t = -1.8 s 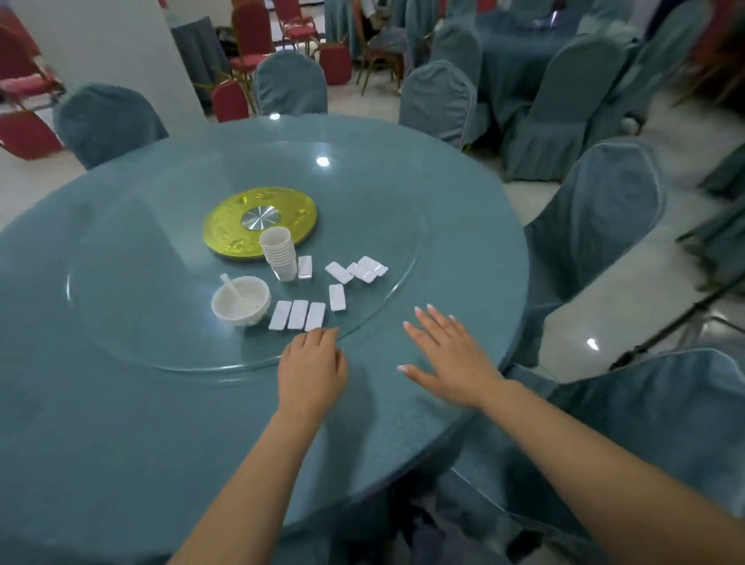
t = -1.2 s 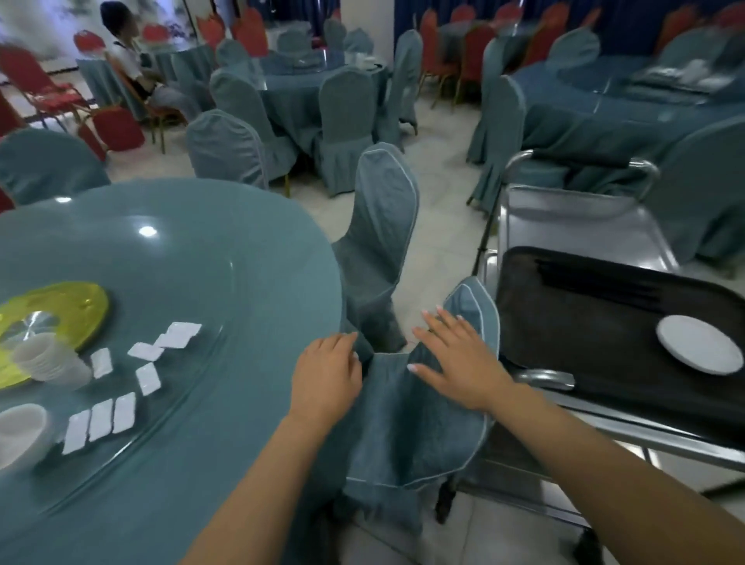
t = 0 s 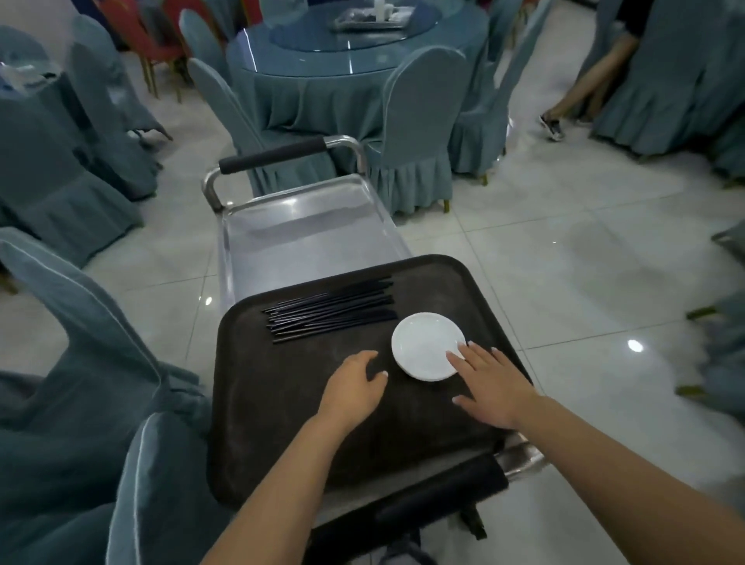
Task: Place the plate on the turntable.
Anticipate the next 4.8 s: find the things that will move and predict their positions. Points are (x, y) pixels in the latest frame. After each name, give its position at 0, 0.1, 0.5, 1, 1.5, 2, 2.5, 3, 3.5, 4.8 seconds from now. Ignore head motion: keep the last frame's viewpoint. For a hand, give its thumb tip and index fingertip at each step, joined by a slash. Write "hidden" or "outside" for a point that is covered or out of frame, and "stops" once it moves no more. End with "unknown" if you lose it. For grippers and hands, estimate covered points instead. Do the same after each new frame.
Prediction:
white plate stack: (427, 346) (427, 346) (426, 345) (418, 359) (357, 419) outside hidden hidden outside outside
left hand: (385, 370)/(374, 346) (389, 360)/(380, 338) (399, 355)/(398, 338) (389, 370)/(392, 351) (330, 433)/(311, 399) outside unknown
right hand: (450, 393)/(447, 346) (453, 385)/(452, 338) (448, 374)/(452, 328) (437, 393)/(438, 334) (394, 453)/(378, 367) outside outside outside outside outside

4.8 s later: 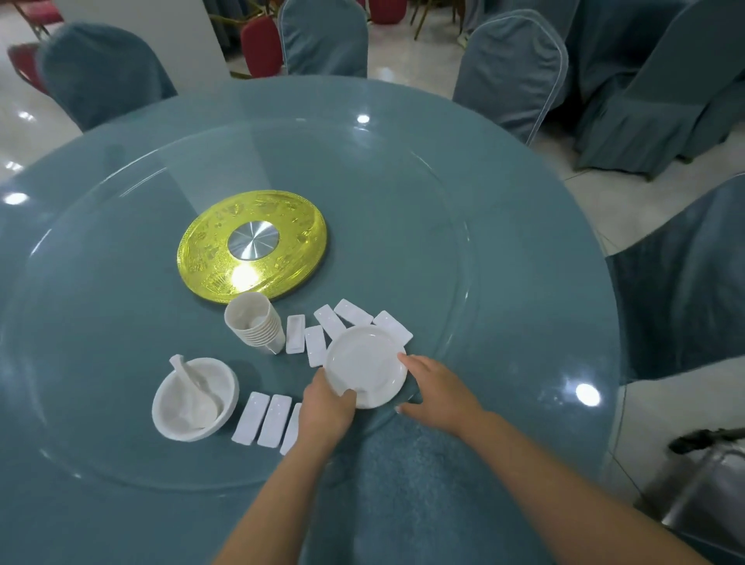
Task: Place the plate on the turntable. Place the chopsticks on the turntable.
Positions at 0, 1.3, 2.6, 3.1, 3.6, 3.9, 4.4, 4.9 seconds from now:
left hand: (350, 393)/(338, 376) outside outside outside outside outside outside outside
right hand: (395, 405)/(400, 349) outside outside outside outside outside outside unknown

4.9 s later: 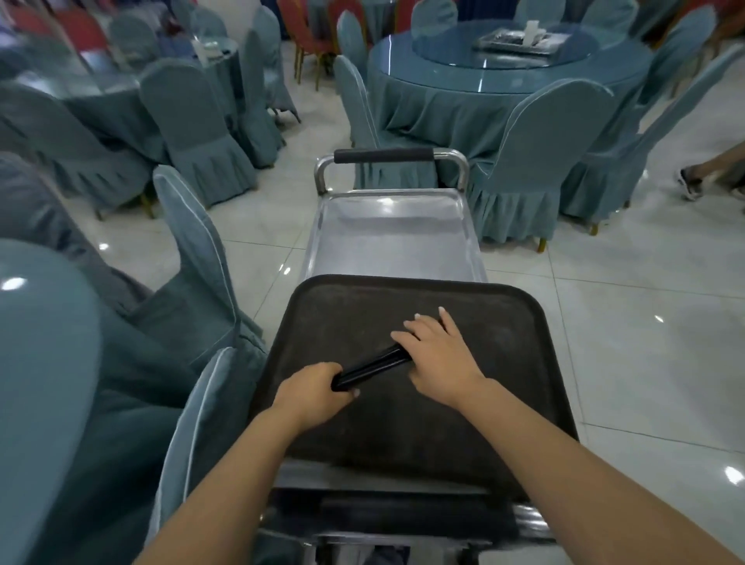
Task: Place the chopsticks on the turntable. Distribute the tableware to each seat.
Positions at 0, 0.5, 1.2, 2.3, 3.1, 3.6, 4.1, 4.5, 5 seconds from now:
bundle of black chopsticks: (370, 367) (160, 476) outside outside outside outside outside outside outside
left hand: (360, 388)/(344, 391) (185, 517)/(165, 538) outside outside outside outside outside outside outside
right hand: (410, 362)/(391, 329) (177, 431)/(191, 365) outside outside outside outside outside outside outside

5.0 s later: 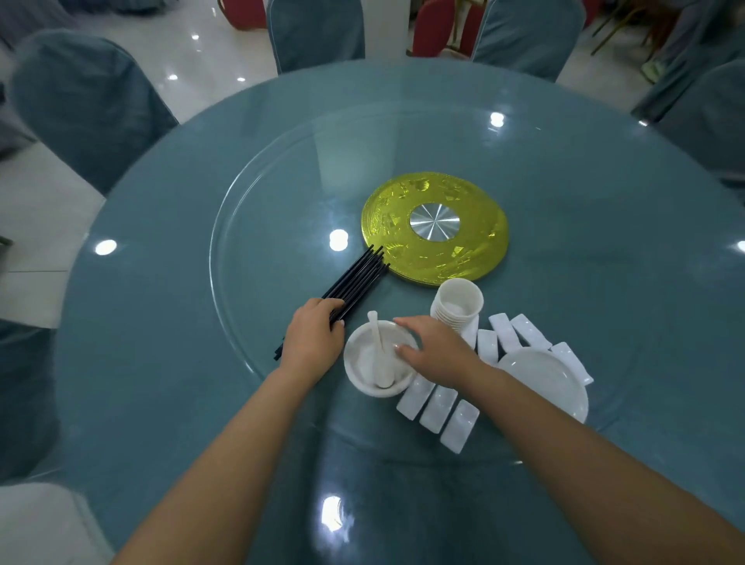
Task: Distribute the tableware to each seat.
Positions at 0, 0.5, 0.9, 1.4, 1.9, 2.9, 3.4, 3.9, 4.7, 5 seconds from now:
white plate: hidden hidden hidden hidden (524, 387) (442, 413) (314, 477) (277, 499) (294, 495) (294, 495)
left hand: (339, 317)/(339, 298) (412, 354)/(418, 336) (483, 378)/(474, 361) (511, 394)/(493, 384) (515, 398)/(498, 393) (406, 447)/(413, 405) (263, 524)/(253, 498) (219, 543)/(220, 519) (249, 472)/(238, 446) (301, 431)/(290, 405)
right hand: (396, 342)/(395, 316) (522, 412)/(517, 384) (549, 445)/(546, 408) (580, 423)/(584, 392) (575, 411)/(577, 382) (508, 438)/(492, 401) (364, 488)/(353, 459) (315, 502)/(310, 491) (325, 477)/(332, 454) (362, 442)/(364, 421)

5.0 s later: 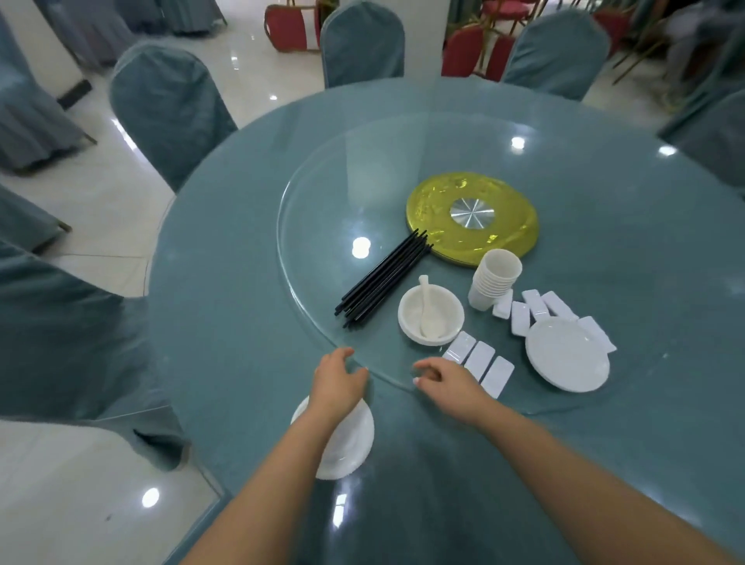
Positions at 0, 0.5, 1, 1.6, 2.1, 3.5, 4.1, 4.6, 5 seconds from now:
white soup spoon: (428, 310) (428, 310) (428, 310) (428, 321) (397, 276) (389, 307) stops
white bowl: (431, 315) (431, 315) (431, 315) (431, 315) (426, 315) (429, 313) (430, 301) (366, 352) (332, 421)
left hand: (363, 367)/(351, 349) (403, 322)/(385, 306) (412, 307)/(421, 296) (417, 296)/(425, 292) (384, 282)/(378, 293) (401, 305)/(400, 307) (398, 299)/(404, 288) (325, 337)/(331, 369) (304, 422)/(311, 422)
right hand: (415, 378)/(414, 365) (469, 327)/(464, 317) (458, 320)/(455, 306) (455, 320)/(451, 305) (454, 322)/(450, 309) (451, 321)/(451, 304) (459, 309)/(452, 292) (399, 347)/(390, 336) (367, 410)/(356, 400)

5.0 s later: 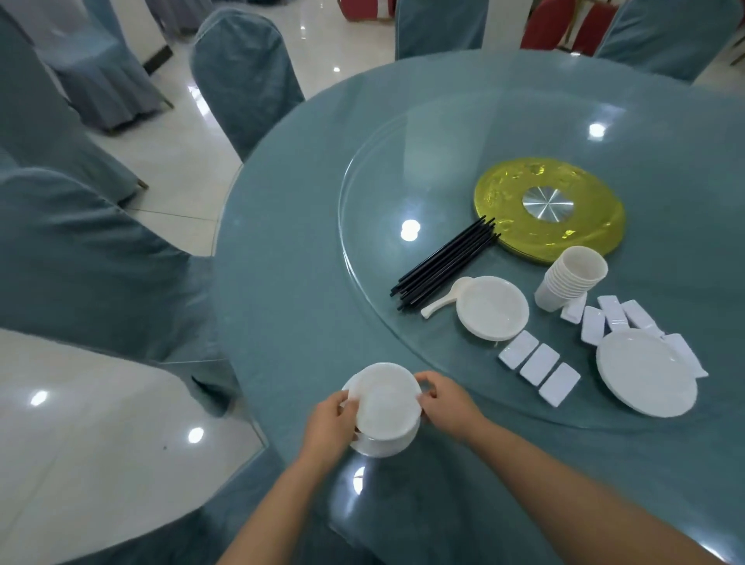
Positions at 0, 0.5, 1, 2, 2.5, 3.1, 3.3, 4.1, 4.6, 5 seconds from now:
white paper cup: (583, 264) (583, 264) (583, 264) (583, 264) (583, 265) (595, 258) (601, 253) (446, 276) (345, 332) (339, 346)
left hand: (355, 396)/(362, 397) (348, 409)/(347, 386) (369, 376)/(359, 349) (571, 282)/(556, 250) (568, 287)/(565, 247) (575, 293)/(585, 246) (577, 289)/(588, 240) (435, 307)/(442, 258) (348, 355)/(335, 320) (338, 370)/(331, 339)
right hand: (420, 396)/(409, 384) (412, 402)/(406, 384) (434, 380)/(433, 366) (613, 292)/(617, 273) (582, 282)/(605, 260) (581, 285)/(605, 253) (597, 287)/(615, 246) (495, 313)/(461, 267) (392, 351)/(354, 319) (378, 364)/(342, 338)

